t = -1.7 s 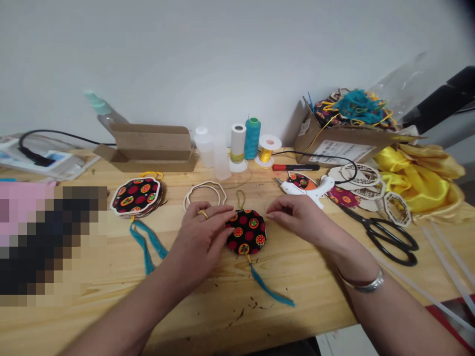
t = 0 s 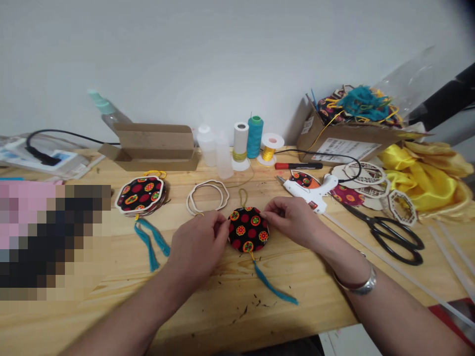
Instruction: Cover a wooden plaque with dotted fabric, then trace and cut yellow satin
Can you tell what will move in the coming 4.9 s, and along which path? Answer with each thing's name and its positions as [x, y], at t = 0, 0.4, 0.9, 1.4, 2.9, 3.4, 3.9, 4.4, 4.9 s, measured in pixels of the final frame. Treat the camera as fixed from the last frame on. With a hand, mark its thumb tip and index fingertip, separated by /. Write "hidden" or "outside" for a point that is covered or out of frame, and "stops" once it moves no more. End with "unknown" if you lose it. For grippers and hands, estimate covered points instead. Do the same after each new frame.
scalloped wooden frame: [208, 198] [208, 198] [208, 198] [208, 198] [208, 198] [208, 198] [207, 194] [215, 191] [211, 187]
left hand: [225, 222]/[225, 227] [225, 221]/[224, 226] [241, 236]/[251, 217] [245, 241]/[255, 221] [237, 239]/[242, 226] [209, 207]/[214, 206] [210, 206]/[211, 211] [195, 190]/[195, 204] unknown
right hand: [262, 213]/[265, 222] [262, 212]/[264, 220] [257, 235]/[244, 226] [257, 236]/[245, 226] [259, 237]/[244, 226] [270, 205]/[263, 208] [267, 207]/[263, 217] [269, 203]/[263, 205] [325, 184]/[312, 183]

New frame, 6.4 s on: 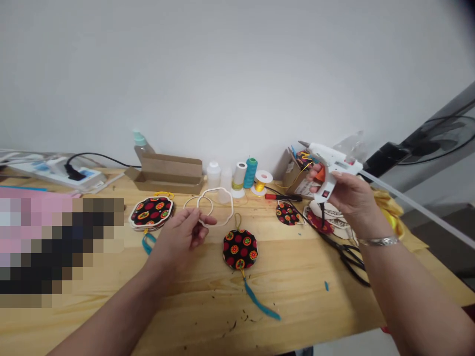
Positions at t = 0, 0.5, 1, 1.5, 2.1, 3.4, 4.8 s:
scalloped wooden frame: [215, 207] [214, 204] [251, 268] stops
white hot glue gun: [334, 159] [275, 216] [269, 221] [267, 224] [265, 226] [282, 221] [289, 225]
left hand: [204, 208]/[209, 220] [205, 209]/[207, 218] [235, 259]/[242, 267] [232, 266]/[247, 249] [236, 264]/[246, 248] [237, 263]/[243, 248] [238, 253]/[243, 246]
right hand: [328, 174]/[317, 170] [265, 233]/[276, 233] [261, 239]/[273, 240] [258, 240]/[270, 243] [256, 242]/[267, 244] [275, 236]/[295, 238] [284, 245]/[297, 246]

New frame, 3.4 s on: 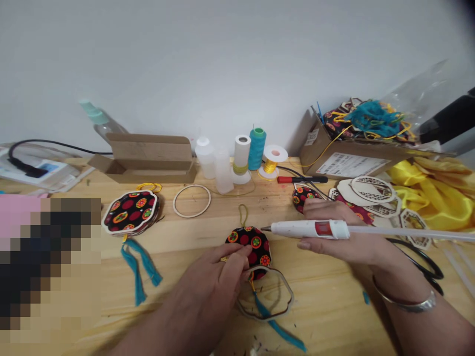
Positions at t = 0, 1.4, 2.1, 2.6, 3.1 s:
scalloped wooden frame: [264, 293] [265, 293] [264, 294] [270, 293] [282, 328]
white hot glue gun: [310, 229] [320, 235] [316, 250] [336, 228] [287, 235]
left hand: [242, 275]/[251, 251] [243, 265]/[250, 250] [242, 268]/[251, 251] [241, 277]/[256, 254] [233, 325]/[257, 310]
right hand: [294, 242]/[324, 243] [308, 256]/[327, 254] [309, 274]/[332, 265] [324, 248]/[342, 249] [270, 256]/[303, 252]

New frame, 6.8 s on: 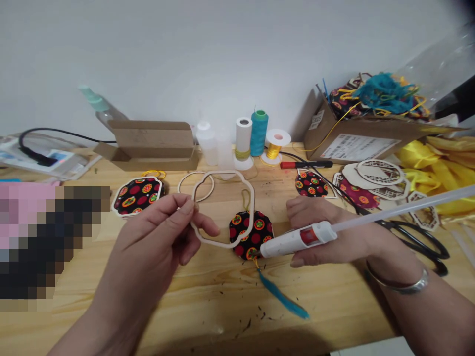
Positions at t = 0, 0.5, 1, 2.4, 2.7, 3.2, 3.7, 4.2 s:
scalloped wooden frame: [223, 209] [226, 207] [224, 206] [231, 200] [234, 205] [241, 213] [248, 223] [253, 231]
white hot glue gun: [299, 239] [302, 241] [315, 232] [304, 194] stops
left hand: [203, 207]/[201, 216] [205, 208]/[203, 218] [204, 206]/[205, 217] [214, 202]/[211, 211] [218, 206]/[216, 213] [226, 214]/[220, 215] [232, 222]/[231, 206] [245, 253]/[240, 215]
right hand: [289, 266]/[316, 251] [294, 267]/[321, 253] [305, 256]/[327, 247] [319, 196]/[301, 188] [340, 200]/[315, 187] [275, 203]/[261, 173] [262, 242]/[252, 195] [268, 250]/[260, 207]

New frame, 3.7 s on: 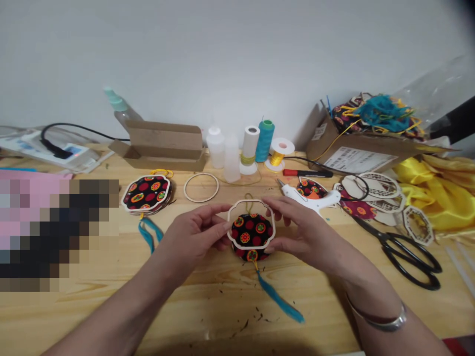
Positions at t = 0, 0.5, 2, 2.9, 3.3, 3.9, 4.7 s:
scalloped wooden frame: [251, 224] [255, 233] [253, 236] stops
left hand: [236, 223]/[235, 208] [247, 253]/[243, 217] [242, 250]/[239, 225] [247, 251]/[234, 210] [249, 251]/[239, 213] [249, 252]/[242, 220] [247, 252]/[239, 217]
right hand: [263, 244]/[257, 199] [268, 252]/[263, 210] [266, 254]/[259, 219] [266, 253]/[258, 214] [266, 252]/[256, 219] stops

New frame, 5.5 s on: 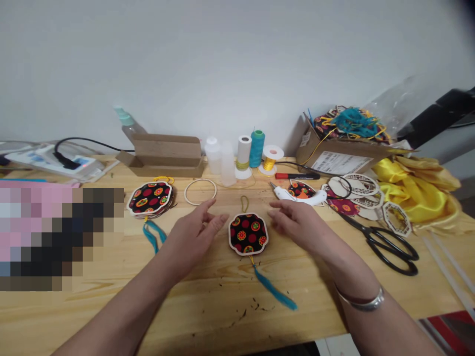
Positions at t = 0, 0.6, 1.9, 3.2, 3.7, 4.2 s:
left hand: [228, 213]/[216, 200] [225, 208]/[224, 224] [239, 223]/[231, 218] [248, 260]/[243, 207] [248, 265]/[241, 216] [255, 265]/[239, 215]
right hand: [268, 212]/[266, 213] [261, 219]/[274, 239] [264, 221]/[271, 234] [266, 228]/[259, 217] [263, 245]/[255, 215] [259, 264]/[251, 217]

